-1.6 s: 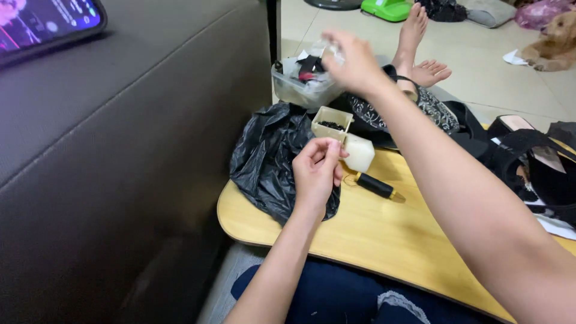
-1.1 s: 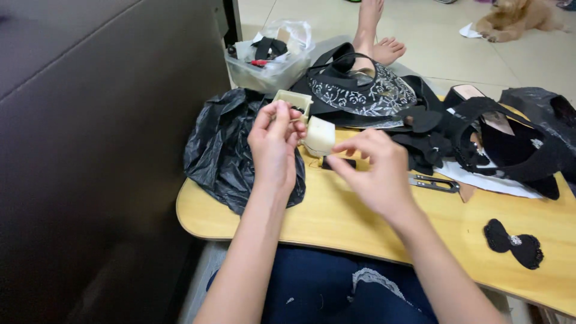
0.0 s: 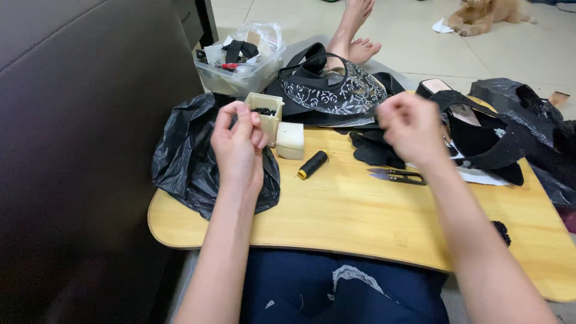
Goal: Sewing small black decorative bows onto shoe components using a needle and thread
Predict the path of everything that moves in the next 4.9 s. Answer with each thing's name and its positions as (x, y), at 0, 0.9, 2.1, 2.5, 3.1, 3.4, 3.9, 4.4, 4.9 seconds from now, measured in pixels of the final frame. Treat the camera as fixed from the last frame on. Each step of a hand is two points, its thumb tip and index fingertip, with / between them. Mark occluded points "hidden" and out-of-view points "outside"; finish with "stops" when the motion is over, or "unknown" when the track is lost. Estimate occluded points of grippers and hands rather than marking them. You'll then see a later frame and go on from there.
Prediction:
black thread spool with yellow core: (312, 165) (312, 165) (388, 160) (404, 164) (407, 166) (419, 163) (432, 162) (432, 166) (403, 194)
length of black thread: (315, 112) (341, 151) (315, 139) (316, 142) (319, 138) (317, 136) (319, 140) (319, 150) (312, 174)
left hand: (241, 103)/(243, 104) (220, 117)/(226, 119) (193, 105)/(197, 105) (173, 107)/(183, 108) (155, 108)/(166, 106) (153, 108)/(164, 107) (155, 107)/(163, 106) (152, 108)/(161, 108) (151, 106)/(150, 103)
right hand: (384, 106)/(380, 110) (409, 106)/(406, 106) (380, 164)/(381, 154) (401, 172)/(397, 157) (403, 174)/(397, 160) (414, 172)/(411, 157) (426, 171)/(422, 158) (422, 174)/(419, 160) (393, 207)/(388, 191)

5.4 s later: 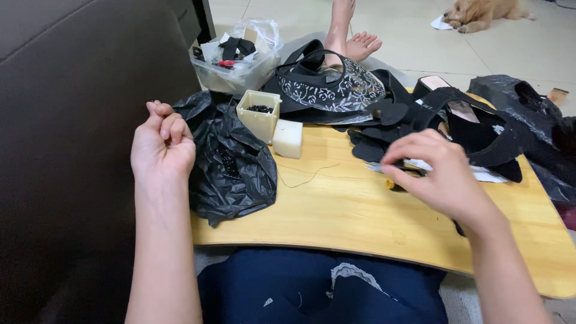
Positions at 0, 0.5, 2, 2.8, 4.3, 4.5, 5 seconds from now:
length of black thread: (306, 180) (294, 184) (330, 173) (418, 205) (342, 169) (341, 167) (288, 153)
left hand: (150, 102)/(154, 101) (146, 101)/(152, 102) (147, 92)/(161, 94) (333, 136)/(327, 111) (319, 161)/(327, 164) (312, 150)/(313, 159) (248, 143)/(246, 151)
right hand: (385, 172)/(386, 165) (314, 172)/(318, 172) (445, 157)/(442, 157) (340, 146)/(332, 159) (414, 116)/(419, 129) (407, 132)/(396, 146) (352, 141)/(348, 139)

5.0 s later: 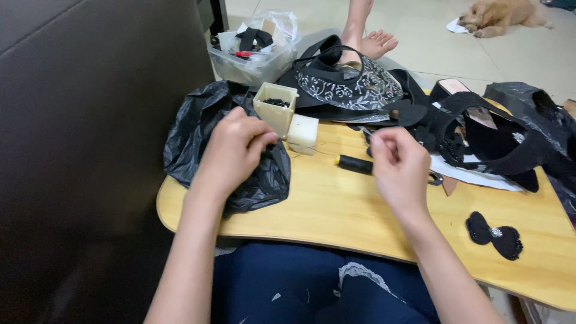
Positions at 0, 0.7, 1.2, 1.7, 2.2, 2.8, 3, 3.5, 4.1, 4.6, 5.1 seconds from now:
black thread spool with yellow core: (356, 165) (356, 165) (356, 165) (356, 165) (356, 165) (356, 165) (356, 165) (356, 165) (378, 174) (377, 183) (377, 183)
black thread snips: (435, 178) (435, 178) (435, 178) (435, 178) (435, 178) (435, 178) (435, 178) (435, 178) (435, 178) (423, 170) (449, 153)
length of black thread: (311, 149) (325, 148) (338, 148) (350, 140) (348, 148) (344, 133) (337, 136) (340, 134) (341, 134) (347, 137) (343, 134)
left hand: (273, 137)/(270, 144) (307, 146)/(308, 160) (326, 152)/(328, 162) (335, 158)/(335, 162) (347, 134)/(349, 130) (321, 130)/(326, 132) (291, 115)/(300, 119) (280, 115)/(291, 119) (288, 119)/(299, 120) (294, 111)/(304, 111) (295, 107)/(306, 110)
right hand: (374, 142)/(371, 140) (310, 131)/(303, 119) (368, 129)/(368, 142) (392, 79)/(394, 93) (347, 147)/(340, 149) (337, 146)/(339, 151) (357, 149)/(357, 152) (396, 149)/(396, 153) (356, 186)/(358, 166) (437, 185)/(430, 174) (450, 152)/(432, 151)

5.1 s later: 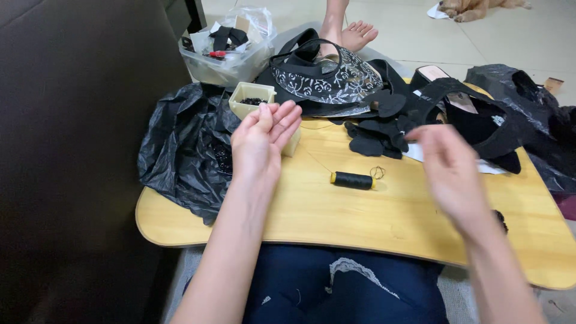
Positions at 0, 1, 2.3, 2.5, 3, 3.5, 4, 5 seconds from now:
black thread spool with yellow core: (353, 181) (353, 181) (353, 181) (353, 181) (353, 181) (353, 181) (353, 181) (319, 102)
black thread snips: (412, 140) (333, 126) (334, 170) (319, 186) (306, 171) (296, 163) (342, 148) (422, 161)
length of black thread: (315, 128) (305, 130) (316, 139) (318, 140) (318, 140) (318, 141) (316, 144) (295, 150)
left hand: (262, 105)/(275, 107) (280, 119)/(290, 119) (295, 151)/(300, 150) (292, 153)/(296, 152) (298, 156)/(300, 154) (298, 159)/(300, 156) (299, 156)/(301, 155) (259, 147)/(260, 146)
right hand: (423, 136)/(407, 137) (310, 125)/(316, 127) (343, 137)/(321, 164) (325, 158)/(315, 183) (314, 152)/(306, 174) (307, 157)/(300, 176) (354, 132)/(338, 150) (328, 104)/(329, 111)

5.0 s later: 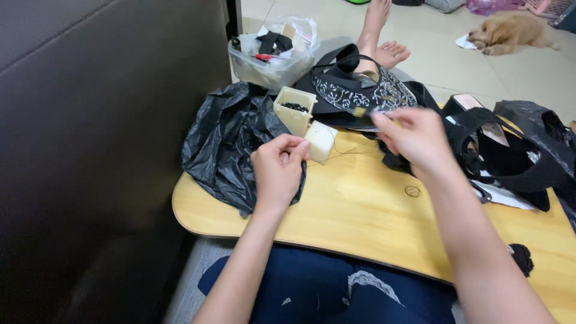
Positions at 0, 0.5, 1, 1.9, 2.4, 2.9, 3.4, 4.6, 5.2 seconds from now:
black thread spool with yellow core: (371, 113) (274, 57) stops
white wax block: (320, 141) (320, 141) (320, 141) (359, 127) (352, 124) (357, 132) (342, 119) (330, 132) (330, 132)
sewing needle: hidden hidden hidden hidden hidden hidden (396, 136) (490, 144) (493, 145)
length of black thread: (340, 155) (334, 152) (326, 148) (357, 179) (353, 180) (351, 181) (361, 181) (360, 175) (360, 176)
left hand: (306, 147)/(307, 146) (312, 139)/(316, 138) (255, 113)/(260, 109) (353, 140)/(350, 142) (349, 148)/(344, 150) (339, 156)/(337, 160) (328, 130)/(331, 132) (233, 127)/(236, 124) (233, 127)/(237, 124)
right hand: (376, 117)/(374, 123) (312, 47)/(302, 47) (406, 149)/(402, 155) (370, 143)/(370, 131) (369, 139)/(360, 135) (373, 149)/(362, 147) (403, 147)/(397, 147) (486, 153)/(487, 154) (488, 154)/(490, 154)

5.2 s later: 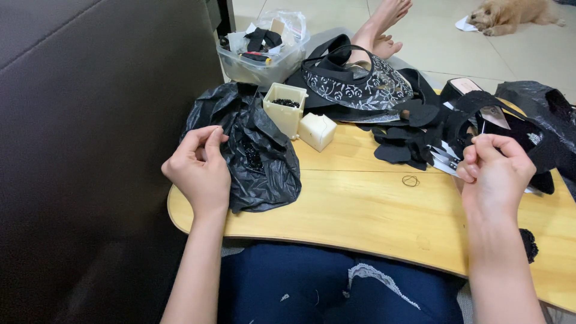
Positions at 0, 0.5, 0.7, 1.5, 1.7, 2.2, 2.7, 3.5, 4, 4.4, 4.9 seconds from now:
sewing needle: (483, 128) (484, 128) (485, 127) (488, 127) (490, 128) (422, 122) (357, 116) (359, 116) (357, 119) (351, 127) (346, 137)
left hand: (215, 131)/(218, 128) (216, 134)/(219, 131) (215, 135)/(219, 131) (217, 134)/(220, 131) (217, 134)/(222, 129) (283, 112)/(294, 109) (324, 126)/(328, 132) (324, 128)/(328, 133) (324, 128)/(328, 133) (329, 129)/(330, 132) (342, 136)/(319, 108)
right hand: (480, 138)/(482, 138) (482, 138)/(484, 137) (482, 138)/(484, 136) (484, 139)/(488, 138) (488, 139)/(489, 137) (397, 113)/(399, 109) (358, 121)/(357, 120) (360, 123)/(358, 124) (358, 123)/(357, 126) (356, 126)/(356, 125) (345, 138)/(346, 123)

